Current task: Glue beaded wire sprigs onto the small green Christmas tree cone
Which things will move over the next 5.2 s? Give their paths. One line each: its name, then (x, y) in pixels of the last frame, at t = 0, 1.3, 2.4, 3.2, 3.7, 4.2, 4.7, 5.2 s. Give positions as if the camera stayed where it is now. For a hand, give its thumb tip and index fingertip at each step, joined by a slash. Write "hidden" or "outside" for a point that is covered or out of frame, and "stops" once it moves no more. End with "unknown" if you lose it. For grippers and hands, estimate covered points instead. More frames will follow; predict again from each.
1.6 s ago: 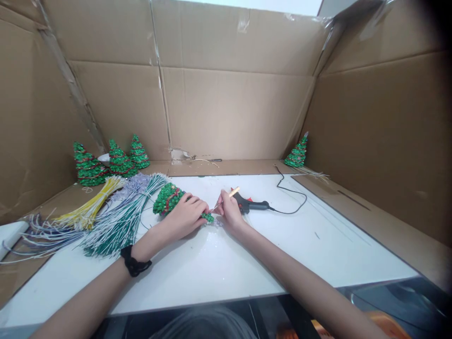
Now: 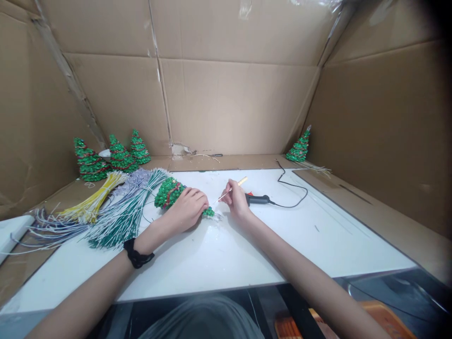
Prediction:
wooden-handled craft tool: (234, 188) (226, 191) (226, 192) (222, 195) (222, 195) (222, 191) (217, 194) (221, 191)
left hand: (207, 203)/(207, 210) (170, 180)/(175, 199) (207, 218)/(205, 207) stops
right hand: (228, 183)/(231, 191) (219, 183)/(220, 197) (218, 182)/(219, 199) (215, 186)/(218, 198) (217, 184)/(221, 197) (216, 182)/(218, 197) (210, 189)/(215, 199) (216, 181)/(217, 198)

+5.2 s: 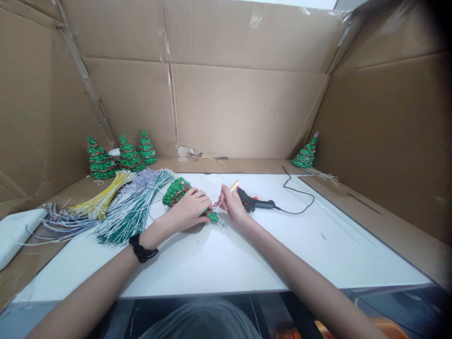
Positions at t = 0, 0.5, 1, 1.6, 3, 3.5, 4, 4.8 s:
wooden-handled craft tool: (227, 194) (220, 190) (218, 189) (220, 191) (224, 190) stops
left hand: (212, 220)/(209, 212) (211, 221)/(208, 212) (210, 221)/(208, 211) (210, 221)/(208, 212) (211, 216)/(210, 215) (211, 212)/(209, 215) (207, 212)/(209, 214) (206, 210)/(207, 212)
right hand: (222, 184)/(223, 200) (215, 187)/(217, 195) (216, 186)/(215, 197) (219, 186)/(216, 196) (223, 186)/(221, 194) stops

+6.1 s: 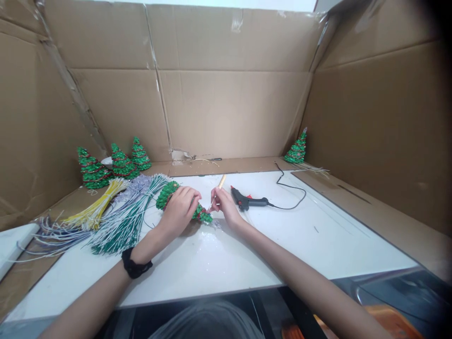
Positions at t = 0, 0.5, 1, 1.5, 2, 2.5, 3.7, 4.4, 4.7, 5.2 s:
wooden-handled craft tool: (218, 190) (218, 189) (217, 192) (214, 197) (214, 204) (219, 194) (218, 198) (217, 194) stops
right hand: (215, 188)/(214, 197) (214, 187)/(214, 196) (209, 193)/(210, 200) (206, 201)/(206, 208) (206, 205)/(206, 213) (213, 193)/(214, 201) (212, 192)/(214, 200) (211, 194)/(211, 202) (208, 197)/(209, 205) (211, 191)/(213, 200)

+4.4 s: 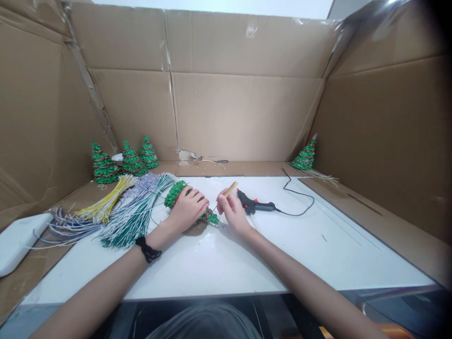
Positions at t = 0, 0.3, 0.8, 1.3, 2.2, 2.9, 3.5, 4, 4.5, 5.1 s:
wooden-handled craft tool: (226, 195) (225, 195) (224, 195) (221, 199) (226, 194) (226, 194) (227, 194) (224, 200) (213, 217) (219, 245)
right hand: (220, 195)/(219, 203) (216, 198)/(217, 205) (220, 192)/(221, 201) (220, 191)/(219, 201) (222, 189)/(223, 199) (221, 191)/(221, 201) (221, 194)/(220, 202) (216, 202)/(214, 207) (207, 214)/(209, 223) (214, 234)/(213, 238)

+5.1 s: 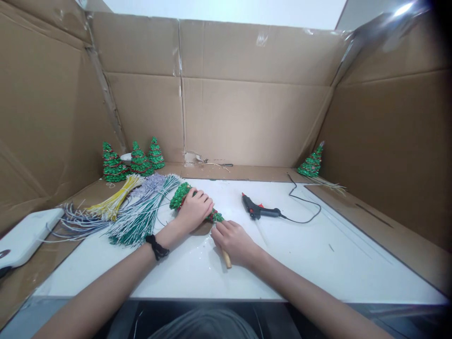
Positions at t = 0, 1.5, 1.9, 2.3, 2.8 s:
small green decorated Christmas tree: (194, 204) (193, 204) (194, 205) (193, 204) (182, 188)
wooden-handled craft tool: (223, 248) (253, 228) (274, 213) (265, 212) (248, 207)
left hand: (212, 204)/(208, 207) (215, 205)/(216, 213) (210, 201)/(207, 208) (218, 217)/(218, 211) (203, 194)/(199, 183)
right hand: (218, 237)/(217, 241) (239, 214)/(232, 225) (265, 196)/(259, 206) (257, 195)/(251, 207) (241, 198)/(239, 202)

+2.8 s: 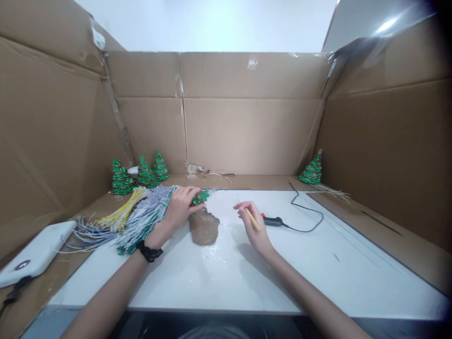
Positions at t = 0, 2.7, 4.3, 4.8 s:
small green decorated Christmas tree: (186, 199) (222, 226) (216, 223) (216, 223)
wooden-handled craft tool: (249, 216) hidden (235, 216) (235, 216)
bundle of yellow wire sprigs: (124, 209) (124, 209) (96, 139) (176, 166)
left hand: (206, 204)/(202, 193) (222, 206)/(222, 199) (121, 115)/(113, 120) (215, 138)/(207, 146)
right hand: (242, 208)/(241, 212) (218, 201)/(218, 200) (230, 196)/(229, 202) (274, 138)/(259, 117)

